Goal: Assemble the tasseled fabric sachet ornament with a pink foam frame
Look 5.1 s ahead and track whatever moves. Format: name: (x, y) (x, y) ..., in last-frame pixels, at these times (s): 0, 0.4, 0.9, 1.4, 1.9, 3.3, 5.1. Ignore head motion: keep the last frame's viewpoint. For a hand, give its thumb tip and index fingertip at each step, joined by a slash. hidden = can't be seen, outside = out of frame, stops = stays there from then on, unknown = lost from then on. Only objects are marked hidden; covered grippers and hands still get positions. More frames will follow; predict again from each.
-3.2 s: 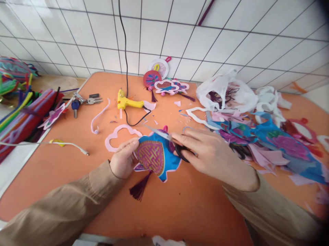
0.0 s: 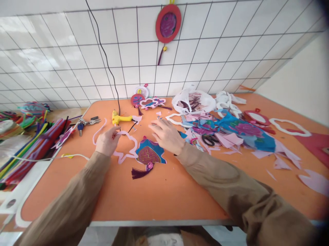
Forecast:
blue fabric sachet with purple tassel: (149, 152) (149, 152) (149, 152) (149, 152) (149, 152) (149, 150) (148, 140)
pink flower-shaped foam frame: (124, 146) (121, 85) (151, 126) (152, 149) (152, 155) (149, 152) (148, 141)
left hand: (118, 133)/(119, 128) (107, 70)/(115, 68) (148, 112)/(148, 107) (140, 132)/(141, 133) (143, 146)/(144, 140) (147, 139)/(141, 146) (139, 132)/(141, 139)
right hand: (153, 132)/(147, 129) (152, 129)/(146, 123) (170, 104)/(163, 104) (153, 135)/(157, 139) (153, 143)/(152, 143) (153, 139)/(157, 145) (155, 133)/(157, 134)

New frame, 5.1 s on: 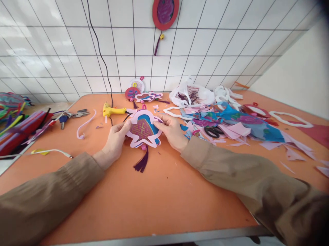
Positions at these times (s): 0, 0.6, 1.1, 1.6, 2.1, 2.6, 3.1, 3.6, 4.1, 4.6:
blue fabric sachet with purple tassel: (143, 128) (144, 127) (143, 126) (143, 129) (142, 129) (143, 131) (142, 133) (146, 138) stops
pink flower-shaped foam frame: (143, 128) (144, 128) (143, 127) (143, 130) (142, 131) (143, 133) (142, 134) (146, 139) stops
left hand: (133, 119)/(135, 129) (135, 122)/(134, 130) (132, 121)/(132, 128) (136, 124)/(136, 128) (134, 123)/(134, 129) (136, 123)/(135, 132) (135, 122)/(133, 132) (140, 126)/(136, 137) (143, 126)/(141, 134) (142, 124)/(141, 132)
right hand: (152, 122)/(154, 124) (152, 119)/(152, 121) (153, 119)/(151, 118) (152, 119)/(153, 124) (152, 121)/(161, 128) (152, 123)/(160, 129) (151, 125)/(158, 130) (149, 127)/(152, 129) (148, 127)/(157, 132) (149, 127)/(156, 133)

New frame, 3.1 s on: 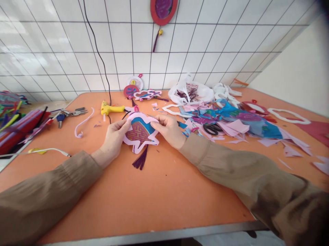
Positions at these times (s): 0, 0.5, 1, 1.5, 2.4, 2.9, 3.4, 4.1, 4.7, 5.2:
blue fabric sachet with purple tassel: (140, 131) (144, 136) (144, 138) (144, 138) (145, 138) (143, 140) (144, 143) (145, 147) (145, 145) (141, 136)
pink flower-shaped foam frame: (140, 132) (144, 137) (144, 138) (144, 138) (144, 140) (143, 143) (144, 148) (145, 152) (145, 151) (139, 132)
left hand: (133, 120)/(131, 130) (138, 124)/(134, 135) (141, 124)/(139, 132) (140, 122)/(139, 130) (144, 128)/(141, 132) (141, 123)/(140, 132) (145, 130)/(143, 137) (147, 132)/(144, 141) (146, 132)/(142, 141) (143, 126)/(141, 129)
right hand: (149, 123)/(156, 128) (147, 125)/(151, 127) (147, 125)/(155, 130) (147, 125)/(154, 131) (148, 126)/(150, 127) (145, 131)/(145, 123) (148, 122)/(145, 122) (148, 126)/(145, 129) (149, 123)/(149, 127) (148, 124)/(146, 121)

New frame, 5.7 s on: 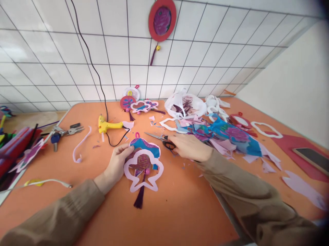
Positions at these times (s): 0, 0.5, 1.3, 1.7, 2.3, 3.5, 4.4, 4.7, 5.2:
blue fabric sachet with purple tassel: (142, 155) (139, 149) (145, 149) (145, 146) (145, 147) (148, 145) stops
black-handled scissors: (163, 139) (163, 140) (171, 118) (177, 114) (166, 136) (165, 134) (164, 136) stops
left hand: (137, 147)/(133, 153) (125, 133)/(133, 144) (144, 141)/(140, 147) (146, 136)/(141, 142) (144, 137)/(142, 143) (147, 140)/(146, 149) (148, 141)/(148, 147) stops
right hand: (176, 148)/(172, 146) (172, 146)/(168, 142) (174, 127)/(167, 121) (180, 121)/(172, 119) (167, 146)/(160, 137) (176, 134)/(162, 132) (175, 138)/(162, 136) stops

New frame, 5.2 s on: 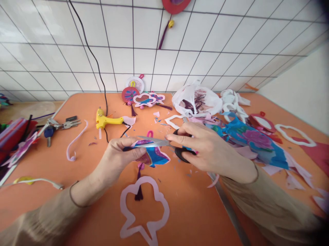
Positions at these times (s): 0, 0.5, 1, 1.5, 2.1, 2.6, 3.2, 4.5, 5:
blue fabric sachet with purple tassel: (150, 153) (151, 153) (151, 155) (151, 157) (150, 158) (150, 159) (150, 158) (150, 163) (150, 164)

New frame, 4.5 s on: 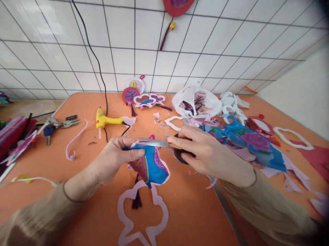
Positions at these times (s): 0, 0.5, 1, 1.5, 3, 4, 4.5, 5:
blue fabric sachet with purple tassel: (149, 163) (149, 164) (148, 164) (152, 166) (152, 166) (153, 167) stops
left hand: (149, 152)/(144, 158) (150, 154)/(152, 153) (150, 154)/(149, 153) (152, 155)/(154, 152) (151, 154)/(153, 148) (153, 156)/(155, 150) (153, 156)/(154, 154) (152, 157)/(154, 150)

